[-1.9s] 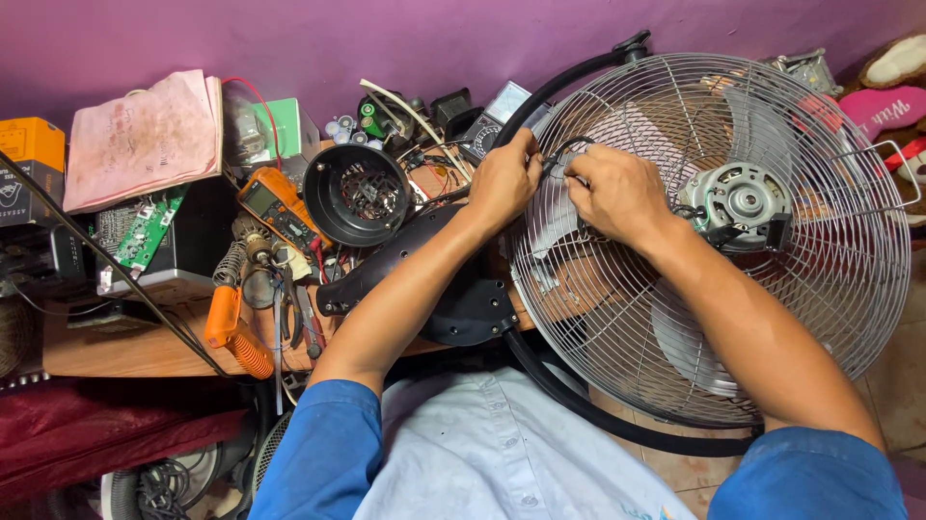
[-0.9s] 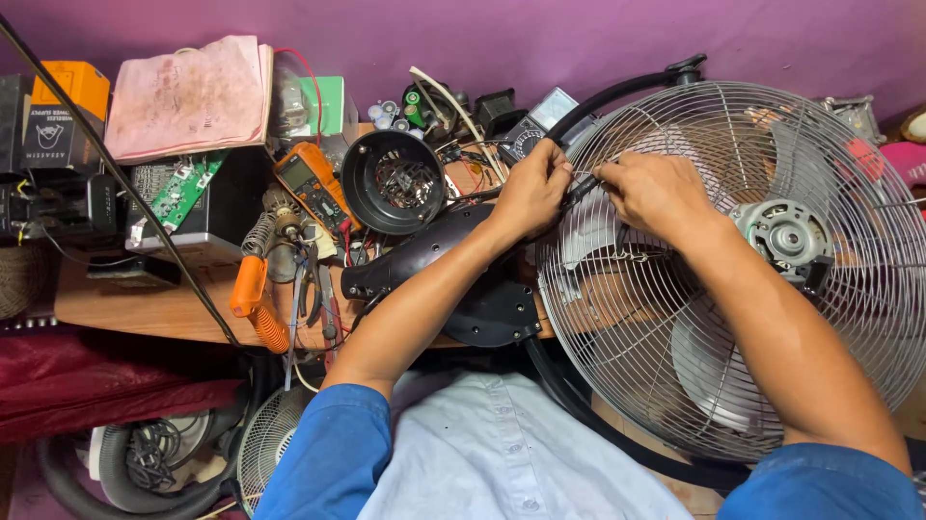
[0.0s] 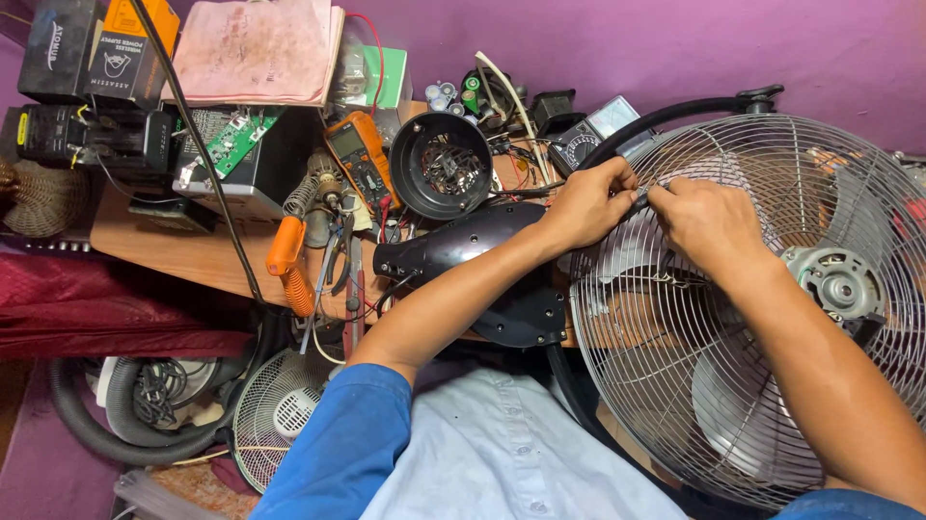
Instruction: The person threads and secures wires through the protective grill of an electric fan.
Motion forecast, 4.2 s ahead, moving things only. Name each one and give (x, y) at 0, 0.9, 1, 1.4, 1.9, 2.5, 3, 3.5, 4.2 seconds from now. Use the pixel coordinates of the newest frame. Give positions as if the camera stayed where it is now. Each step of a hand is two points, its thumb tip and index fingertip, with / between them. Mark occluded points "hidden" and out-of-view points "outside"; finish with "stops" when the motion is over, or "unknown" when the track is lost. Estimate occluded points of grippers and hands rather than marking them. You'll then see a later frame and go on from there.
black fan cable: (638, 201) (650, 188) (654, 190) (644, 204) (640, 210) (648, 202) (649, 204) (643, 204) (650, 194)
right hand: (664, 196)/(666, 203) (663, 216)/(667, 211) (664, 227)/(664, 218) (653, 209)/(667, 204) (661, 209)/(670, 206) (669, 209)/(678, 200) (676, 206)/(682, 197) (664, 194)/(671, 192) (667, 182)/(675, 180)

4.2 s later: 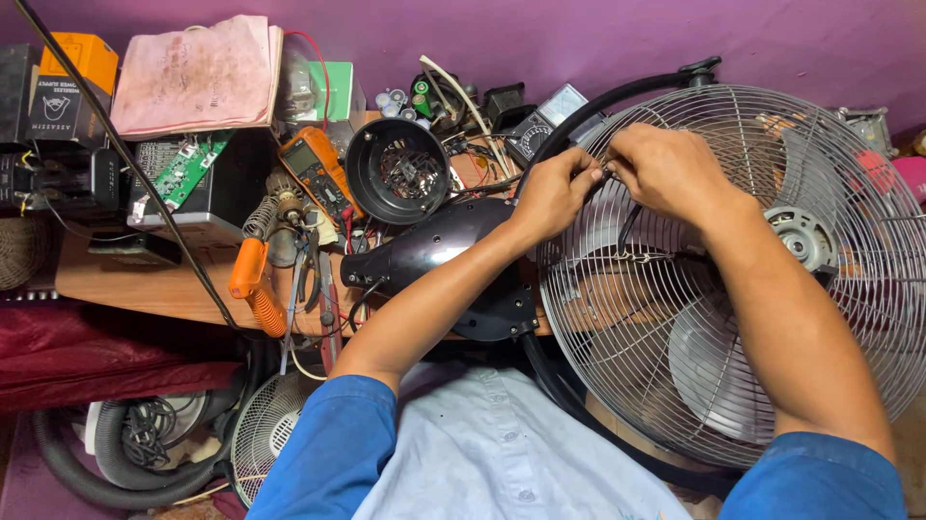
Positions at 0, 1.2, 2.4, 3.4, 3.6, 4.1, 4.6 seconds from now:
black fan cable: (602, 178) (600, 186) (604, 180) (601, 188) (602, 184) (621, 223) (597, 190)
thin metal tie wire: (605, 169) (600, 177) (601, 173) (605, 174) (607, 178) (589, 156) (607, 177)
right hand: (617, 164)/(624, 161) (603, 185)/(620, 172) (609, 168)/(619, 166) (612, 192)/(620, 183) (618, 189)/(629, 181) (587, 152)/(594, 149) (609, 194)/(622, 188)

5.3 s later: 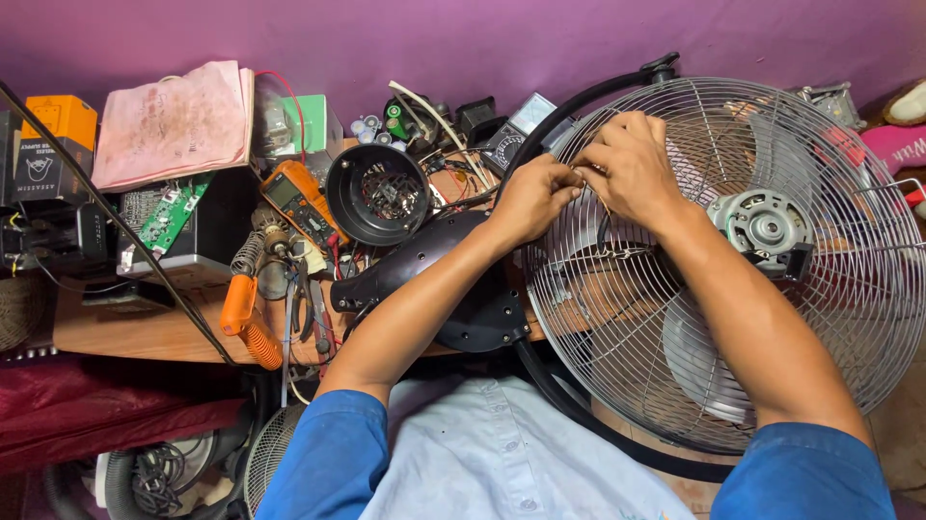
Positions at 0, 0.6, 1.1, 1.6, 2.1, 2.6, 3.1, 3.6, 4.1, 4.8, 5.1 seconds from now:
black fan cable: (600, 224) (583, 167) (583, 168) (572, 175) (581, 169) (603, 172) (605, 172) (605, 173) stops
thin metal tie wire: (576, 169) (584, 172) (579, 150) (576, 173) (584, 157) (602, 163) (610, 160) (622, 166) (621, 173) stops
left hand: (574, 191)/(576, 186) (567, 180)/(567, 178) (560, 183)/(573, 159) (568, 170)/(568, 172) (565, 167)/(564, 169) (586, 169)/(587, 168) (601, 215)/(596, 162) (603, 214)/(596, 162) (601, 214)/(595, 161) (602, 211)/(612, 151) (611, 205)/(611, 182)
right hand: (582, 169)/(586, 158) (604, 174)/(609, 176) (587, 136)/(580, 126) (582, 178)/(596, 177) (602, 150)/(599, 131) (618, 180)/(620, 172) (618, 174)/(625, 160) (640, 171)/(633, 169) (636, 183)/(631, 171) (642, 173)/(634, 162) (641, 170)/(637, 163)

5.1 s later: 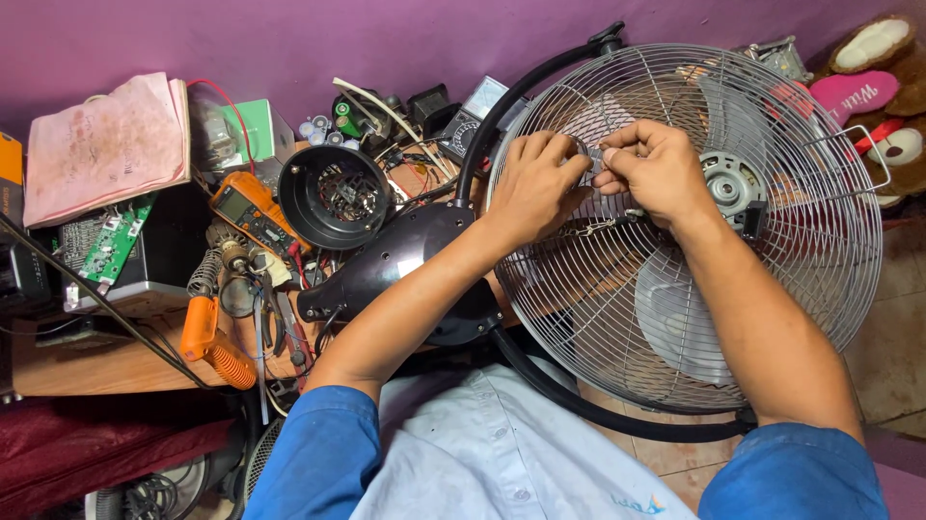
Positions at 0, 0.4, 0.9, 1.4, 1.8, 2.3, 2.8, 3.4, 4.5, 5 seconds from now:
black fan cable: (583, 159) (583, 164) (579, 165) (574, 144) (580, 152) (581, 158) (582, 159) (586, 156) (603, 145) (603, 145)
thin metal tie wire: (596, 157) (587, 153) (595, 143) (590, 152) (600, 151) (594, 153) (593, 157) (597, 159) (589, 154) (578, 194)
left hand: (585, 190)/(583, 166) (578, 154)/(572, 148) (584, 152)/(597, 113) (552, 129)/(552, 121) (573, 186)/(576, 143) (572, 193)/(573, 147) (573, 196)/(568, 153) (575, 189)/(576, 150) (581, 152)/(580, 154) (573, 193)/(566, 191)
right hand: (612, 152)/(607, 144) (600, 171)/(597, 160) (603, 148)/(604, 148) (610, 138)/(609, 139) (627, 151)/(612, 125) (611, 160)/(601, 154) (612, 166)/(599, 156) (616, 165)/(607, 150) (597, 157)/(606, 142) (593, 195)/(595, 185)

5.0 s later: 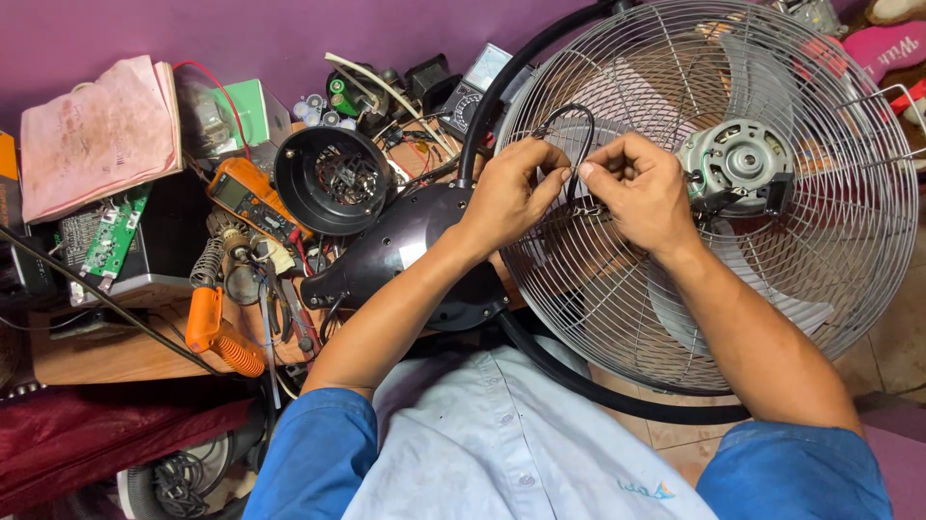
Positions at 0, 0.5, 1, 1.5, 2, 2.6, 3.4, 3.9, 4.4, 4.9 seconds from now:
black fan cable: (576, 108) (576, 108) (576, 108) (576, 108) (576, 108) (576, 108) (576, 108) (585, 133) (582, 137) (576, 136)
thin metal tie wire: (574, 173) (571, 181) (579, 182) (575, 188) (579, 178) (582, 183) (594, 149) (609, 134) (607, 120) (576, 129)
left hand: (568, 173)/(561, 171) (570, 177)/(567, 177) (574, 184)/(573, 180) (574, 189)/(574, 182) (574, 181)/(570, 178) (577, 183)/(574, 176) (581, 155)/(583, 149) (554, 132)/(583, 119) (556, 133)/(578, 129) (565, 133)/(574, 118)
right hand: (592, 173)/(593, 163) (579, 177)/(581, 170) (590, 181)/(588, 178) (587, 184)/(577, 182) (588, 180)/(583, 173) (590, 183)/(589, 189) (610, 167)/(611, 157) (651, 149)/(637, 134) (655, 135)/(639, 107) (605, 132)/(600, 125)

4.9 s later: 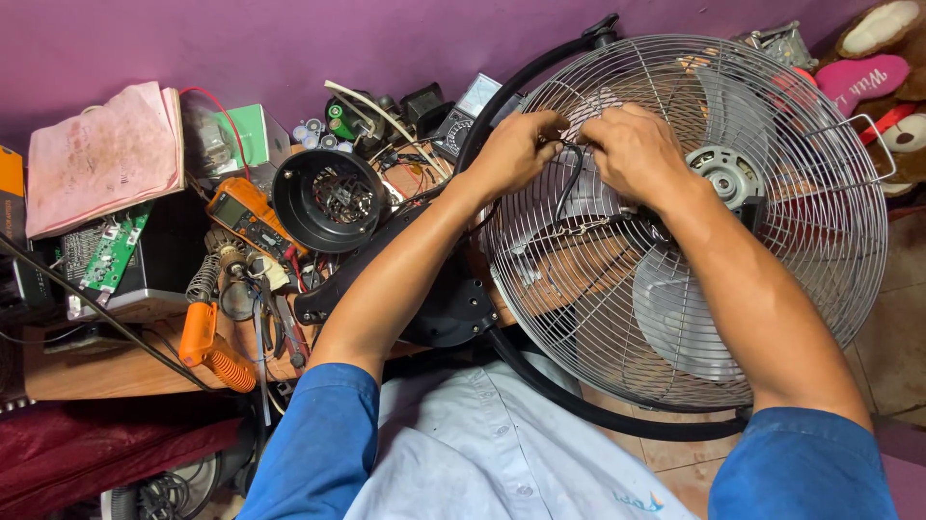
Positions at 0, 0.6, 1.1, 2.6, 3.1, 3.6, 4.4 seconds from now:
black fan cable: (570, 146) (568, 144) (562, 141) (553, 139) (518, 162) (537, 161) (534, 144)
thin metal tie wire: (570, 143) (567, 145) (567, 131) (557, 124) (533, 141) (542, 153) (543, 151)
left hand: (559, 146)/(568, 133) (547, 162)/(552, 151) (535, 165)/(540, 142) (519, 163)/(533, 128) (523, 141)/(527, 144) (530, 171)/(535, 165) (528, 158)/(526, 157)
right hand: (598, 147)/(593, 140) (596, 154)/(592, 151) (606, 128)/(596, 122) (591, 108)/(588, 109) (537, 155)/(548, 153) (541, 146)/(548, 144) (553, 156)/(563, 151)

